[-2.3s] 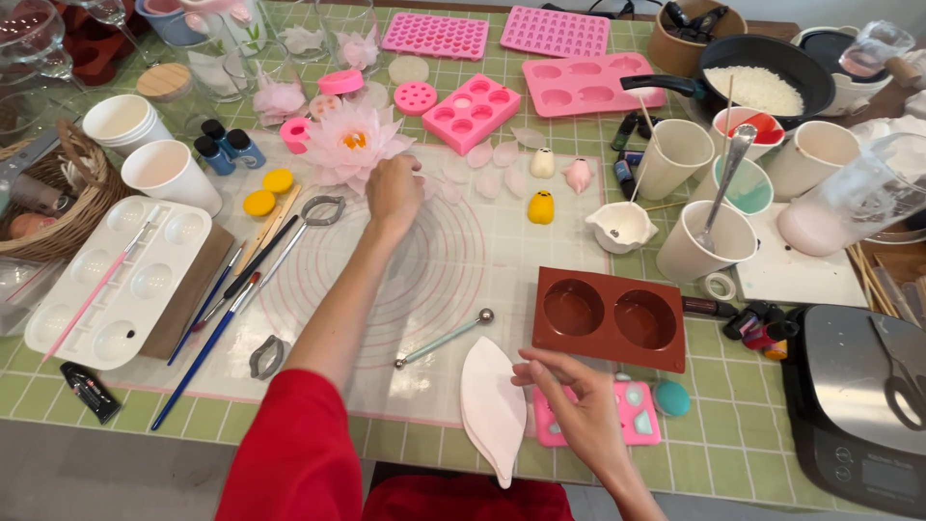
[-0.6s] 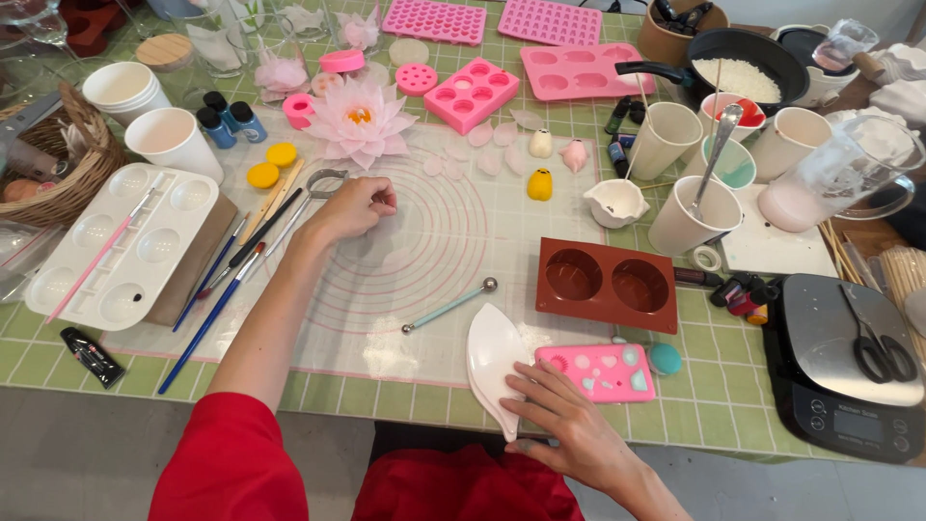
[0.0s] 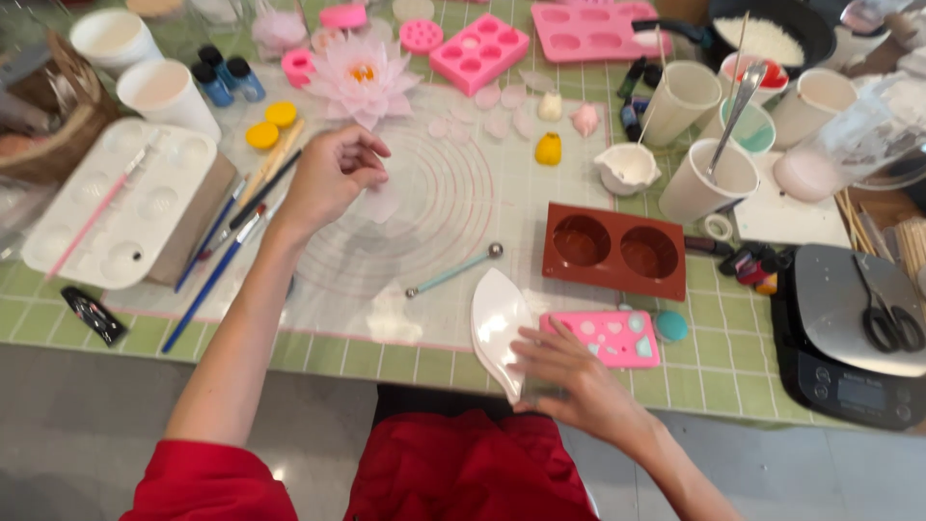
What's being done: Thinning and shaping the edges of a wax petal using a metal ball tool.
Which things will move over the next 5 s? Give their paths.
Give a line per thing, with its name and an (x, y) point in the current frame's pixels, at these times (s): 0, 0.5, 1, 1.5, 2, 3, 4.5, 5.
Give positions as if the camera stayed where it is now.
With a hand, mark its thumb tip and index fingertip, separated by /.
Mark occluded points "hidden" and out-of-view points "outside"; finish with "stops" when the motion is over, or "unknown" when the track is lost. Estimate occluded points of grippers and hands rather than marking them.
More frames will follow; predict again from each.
pale pink wax petal: (376, 200) (491, 350) (508, 349) (507, 348) (503, 350) hidden hidden hidden
left hand: (381, 177)/(382, 159) (482, 327)/(481, 306) (502, 325)/(502, 306) (493, 327)/(497, 314) (480, 336)/(482, 313) (466, 351)/(479, 336) (510, 377)/(508, 355) (486, 351)/(491, 351)
right hand: (520, 410)/(510, 363) (563, 311)/(558, 311) (560, 289)/(558, 292) (559, 300)/(555, 301) (548, 339)/(535, 328) (520, 390)/(525, 369) (537, 364)/(524, 351) (536, 376)/(523, 334)

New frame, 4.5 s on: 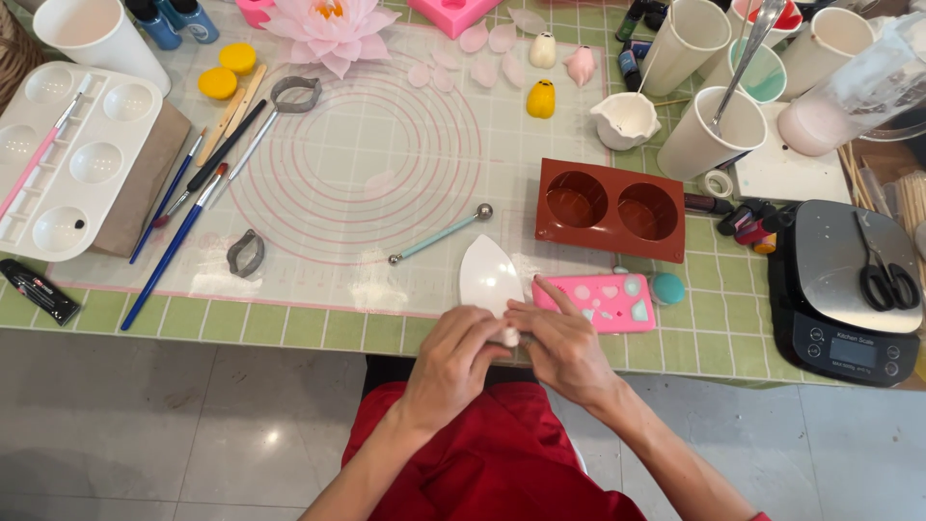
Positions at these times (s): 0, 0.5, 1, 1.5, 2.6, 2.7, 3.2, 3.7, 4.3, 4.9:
left hand: (503, 349)/(500, 328) (477, 322)/(482, 322) (510, 328)/(501, 296) (488, 316)/(490, 317) (478, 307)/(480, 304) (486, 318)/(481, 306) (471, 305)/(477, 301) (481, 308)/(477, 295) (472, 306)/(469, 301) (484, 314)/(481, 309)
right hand: (530, 333)/(516, 321) (529, 345)/(515, 303) (537, 310)/(516, 300) (528, 315)/(512, 304) (527, 309)/(513, 294) (534, 305)/(514, 295) (535, 303)/(516, 291) (534, 297)/(514, 287) (535, 312)/(518, 293) (530, 312)/(512, 297)

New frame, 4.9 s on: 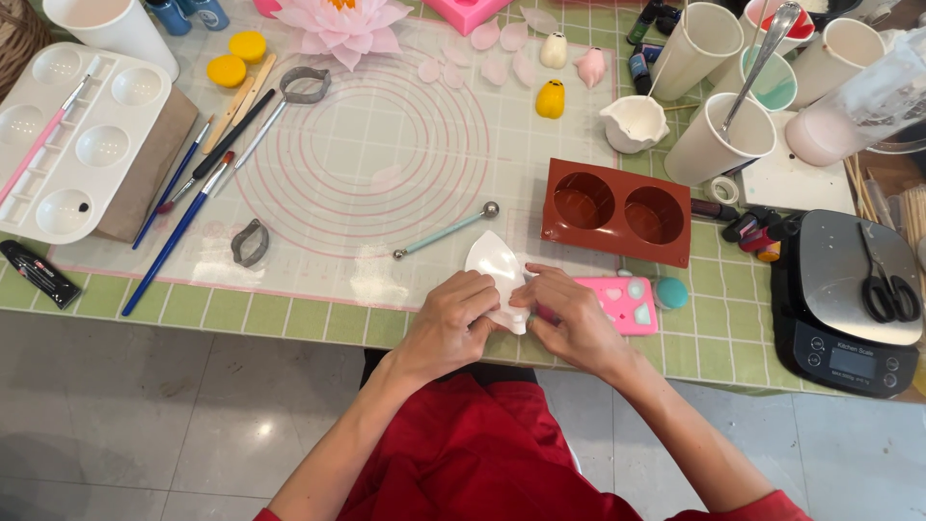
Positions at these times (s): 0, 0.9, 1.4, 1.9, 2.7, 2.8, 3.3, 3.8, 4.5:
left hand: (491, 317)/(488, 312) (479, 305)/(491, 300) (477, 302)/(491, 287) (476, 299)/(489, 282) (490, 293)/(496, 280) (496, 298)/(495, 286) (491, 293)/(492, 284) (479, 305)/(490, 299) (529, 355)/(516, 335)
right hand: (535, 316)/(519, 301) (516, 339)/(516, 289) (525, 311)/(512, 286) (530, 303)/(508, 278) (528, 298)/(509, 273) (522, 298)/(507, 275) (516, 299)/(506, 276) (532, 305)/(509, 282) (545, 331)/(519, 310)

